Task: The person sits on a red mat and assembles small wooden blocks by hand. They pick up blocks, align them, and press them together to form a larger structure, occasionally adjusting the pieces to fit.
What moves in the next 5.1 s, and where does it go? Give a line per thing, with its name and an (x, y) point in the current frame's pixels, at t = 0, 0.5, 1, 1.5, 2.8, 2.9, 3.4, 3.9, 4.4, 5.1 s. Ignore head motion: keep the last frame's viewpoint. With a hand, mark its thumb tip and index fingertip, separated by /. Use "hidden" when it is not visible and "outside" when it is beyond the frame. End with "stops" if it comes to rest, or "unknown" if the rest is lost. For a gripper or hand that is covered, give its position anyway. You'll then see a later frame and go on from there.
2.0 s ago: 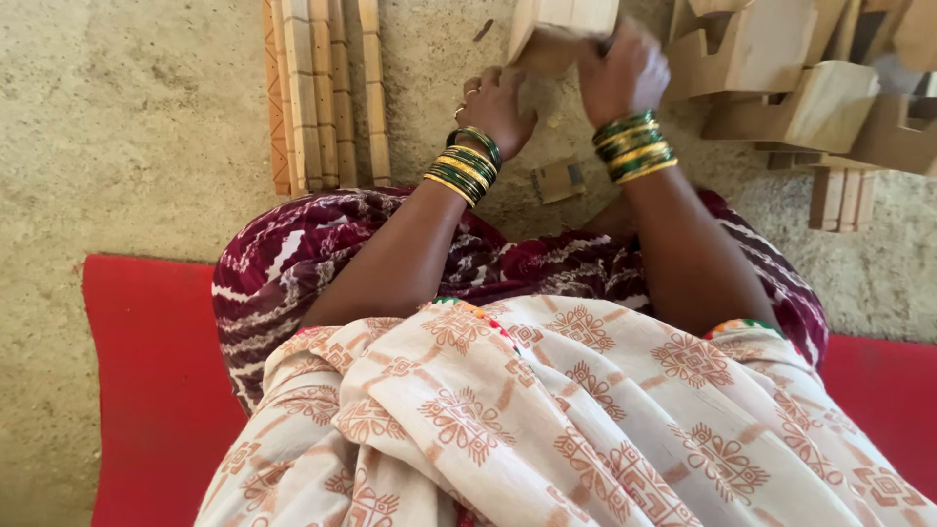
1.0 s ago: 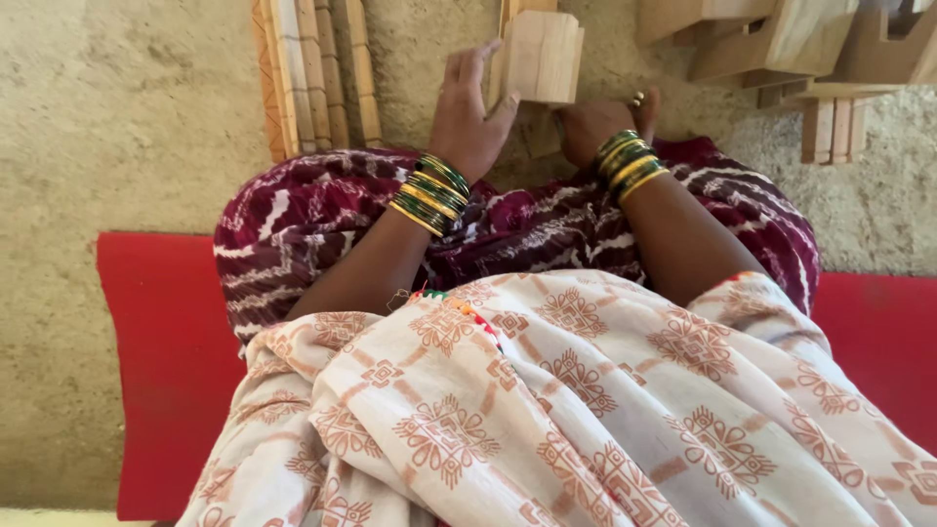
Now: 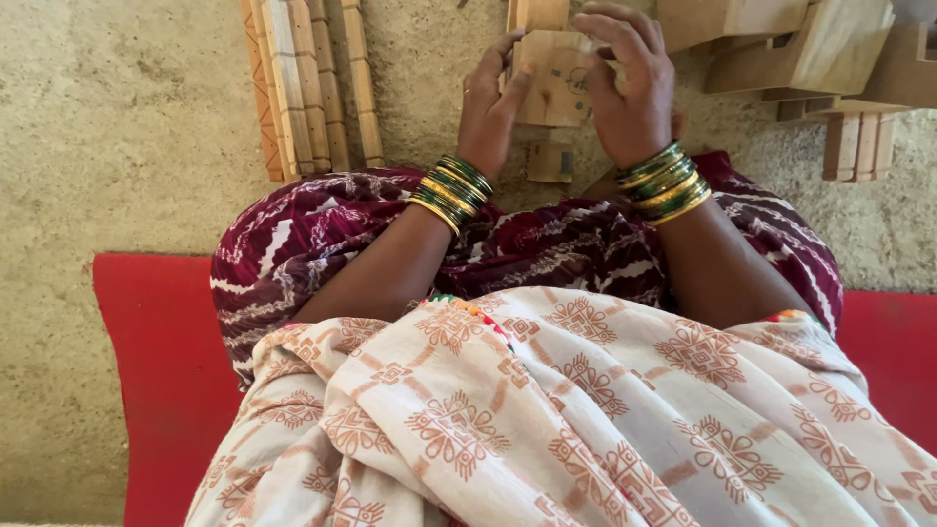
wooden holder with two compartments: (549, 66) (520, 18) (504, 30) (509, 42) (496, 42) (495, 31) (487, 30) (476, 25) (477, 32) (464, 1)
red sandpaper piece with pale backing: (561, 79) (534, 26) (526, 44) (517, 61) (517, 22) (504, 61) (491, 74) outside outside hidden
left hand: (531, 68)/(522, 27) (492, 44)/(503, 18) (471, 46)/(489, 28) (462, 40)/(494, 34) (470, 46)/(468, 9) (454, 31)/(463, 19) (433, 24)/(468, 37) (425, 23)/(433, 73) (426, 28)/(430, 30) (526, 107)/(509, 26)
right hand: (598, 59)/(579, 24) (494, 122)/(508, 38) (493, 102)/(494, 20) (553, 68)/(522, 28) (522, 40)/(513, 24) (522, 76)/(508, 46) (508, 101)/(499, 68) outside (501, 6)/outside outside

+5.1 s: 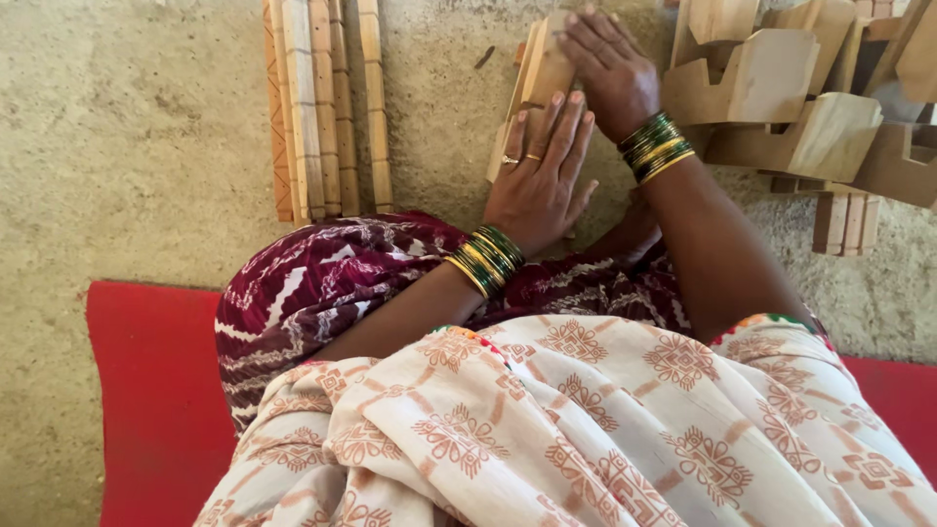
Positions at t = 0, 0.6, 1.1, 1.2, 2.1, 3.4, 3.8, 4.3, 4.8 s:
wooden holder with two compartments: (542, 88) (535, 79) (543, 93) (539, 91) (512, 89) (496, 76) (490, 80) (487, 64) (494, 56)
red sandpaper piece with pale backing: hidden hidden (578, 20) (575, 21) (554, 29) (524, 57) (535, 116) (498, 91) (494, 100)
left hand: (595, 185)/(587, 116) (591, 163)/(574, 106) (588, 169)/(578, 123) (587, 167)/(577, 122) (548, 159)/(534, 112) (529, 142)/(517, 96) (482, 106)/(475, 64) (459, 86)/(459, 43) (457, 86)/(459, 37)
right hand: (575, 58)/(560, 36) (555, 98)/(534, 83) (599, 53)/(578, 26) (589, 78)/(563, 56) (557, 23)/(556, 16) (521, 58)/(515, 47) (535, 135)/(532, 135) (500, 103)/(498, 72) (499, 124)/(495, 90)

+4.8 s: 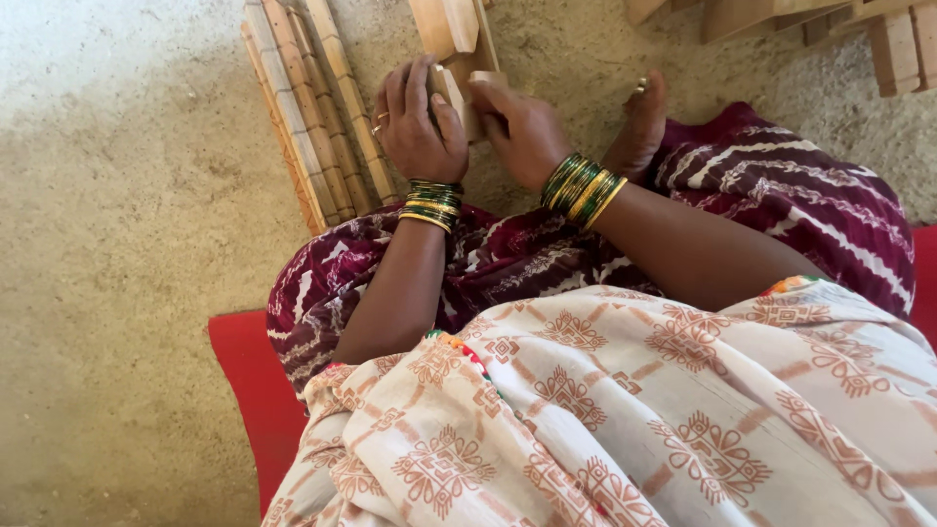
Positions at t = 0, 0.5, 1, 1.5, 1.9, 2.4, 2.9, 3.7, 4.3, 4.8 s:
wooden holder with two compartments: (460, 59) (468, 51) (469, 51) (472, 49) (477, 46) (481, 43) (481, 57) (500, 79) (469, 68) (453, 37)
red sandpaper piece with pale backing: (480, 97) (514, 84) (508, 83) (515, 69) outside outside (534, 76) (592, 43) (563, 65) (569, 56)
left hand: (436, 99)/(423, 54) (443, 95)/(431, 49) (446, 93)/(434, 47) (454, 93)/(441, 45) (465, 98)/(451, 47) (478, 99)/(465, 47) (484, 99)/(467, 53) (472, 134)/(477, 51) (426, 49)/(370, 39) (524, 73)/(436, 63)
right hand: (491, 117)/(478, 87) (517, 95)/(510, 63) (507, 89)/(494, 56) (515, 70)/(506, 56) outside/(505, 3) (525, 7)/outside (556, 84)/(528, 76) (597, 52)/(590, 53) (574, 70)/(566, 70) (573, 68)/(560, 57)

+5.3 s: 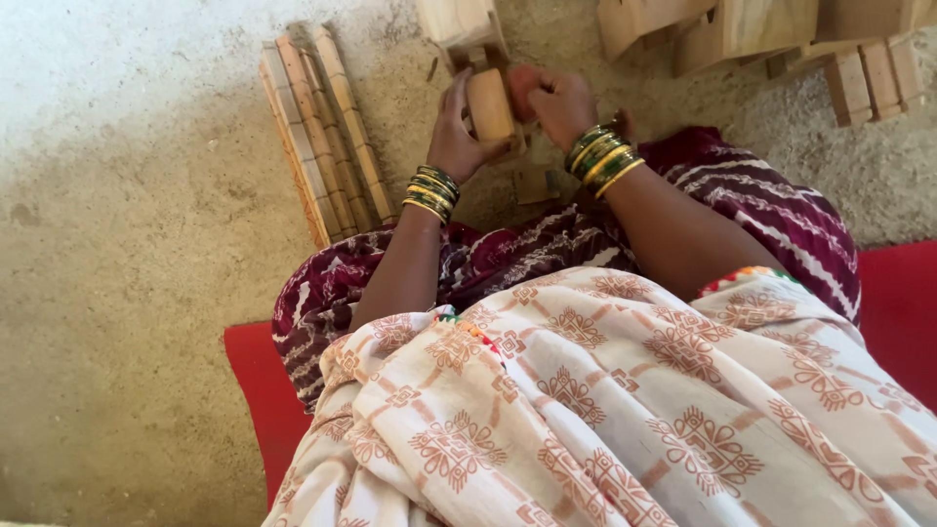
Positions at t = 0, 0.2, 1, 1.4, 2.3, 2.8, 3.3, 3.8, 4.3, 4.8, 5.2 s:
wooden holder with two compartments: (477, 66) (475, 69) (474, 69) (477, 74) (484, 90) (488, 98) (488, 103) (490, 95) (485, 90) (485, 91) (482, 84)
red sandpaper piece with pale backing: (523, 88) (523, 109) (510, 86) (514, 78) (528, 116) (532, 144) (535, 138) (532, 139) (521, 133) (511, 92) (479, 70)
left hand: (511, 142)/(463, 63) (511, 128)/(456, 67) (484, 107)/(457, 73) (470, 124)/(448, 106) (451, 141)/(474, 120) (449, 137)/(469, 116) (454, 136)/(471, 116) (456, 135)/(467, 121) (456, 134)/(474, 117) stops
right hand: (540, 93)/(531, 89) (527, 110)/(522, 99) (514, 90)/(501, 68) (528, 90)/(513, 84) (544, 119)/(534, 124) (539, 165)/(542, 160) (543, 156)/(542, 145) (542, 155)/(538, 139) (529, 145)/(528, 135) (521, 109)/(507, 97) (506, 89)/(467, 70)

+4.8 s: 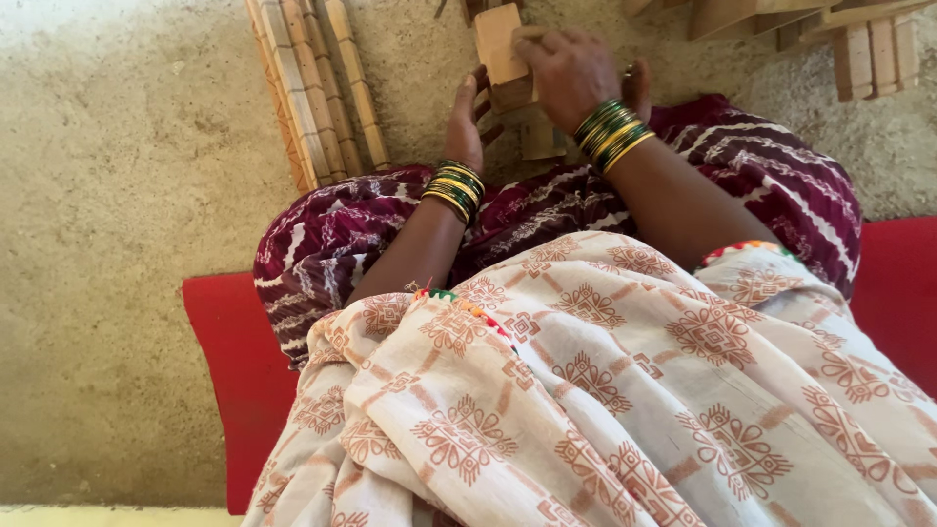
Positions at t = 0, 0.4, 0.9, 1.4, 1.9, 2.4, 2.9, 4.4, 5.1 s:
wooden holder with two compartments: (498, 38) (495, 29) (503, 41) (499, 17) outside outside outside outside outside
red sandpaper piece with pale backing: (527, 40) (498, 11) (516, 132) (521, 75) (507, 73) (501, 53) (513, 28) (525, 43) (529, 42)
left hand: (467, 82)/(478, 72) (469, 79)/(484, 68) (469, 79)/(488, 68) (498, 95)/(503, 86) (494, 79)/(499, 84) (477, 66)/(479, 65) (472, 66)/(484, 57) (534, 75)/(509, 29) (522, 53)/(503, 15)
right hand: (537, 60)/(523, 45) (524, 35)/(484, 9) (529, 146)/(510, 124) (531, 116)/(510, 74) (526, 98)/(502, 69) (525, 89)/(499, 38) (539, 62)/(522, 25) (533, 19)/(521, 23) (537, 20)/(523, 17)

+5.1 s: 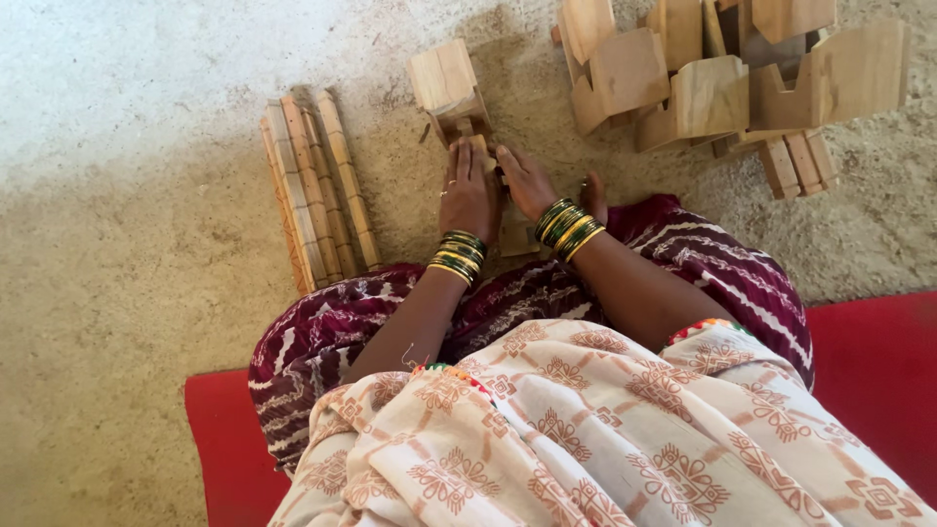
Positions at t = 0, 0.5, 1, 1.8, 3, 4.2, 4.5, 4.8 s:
wooden holder with two compartments: (460, 120) (459, 120) (460, 124) (462, 117) (471, 114) (492, 168) (483, 148) (481, 152)
red sandpaper piece with pale backing: (498, 167) (494, 165) (496, 165) hidden (480, 229) hidden hidden hidden
left hand: (492, 176)/(474, 147) (495, 173)/(474, 142) (463, 178)/(460, 171) (452, 164)/(457, 163) (471, 224)/(473, 229) (483, 188)/(485, 195) (479, 180)/(496, 180) (477, 180)/(493, 181)
right hand: (502, 151)/(492, 147) (500, 152)/(488, 150) (499, 152)/(492, 152) (498, 151)/(493, 148) (502, 166)/(500, 131) (536, 155)/(530, 146) (536, 195)/(537, 196) (512, 203)/(515, 195)

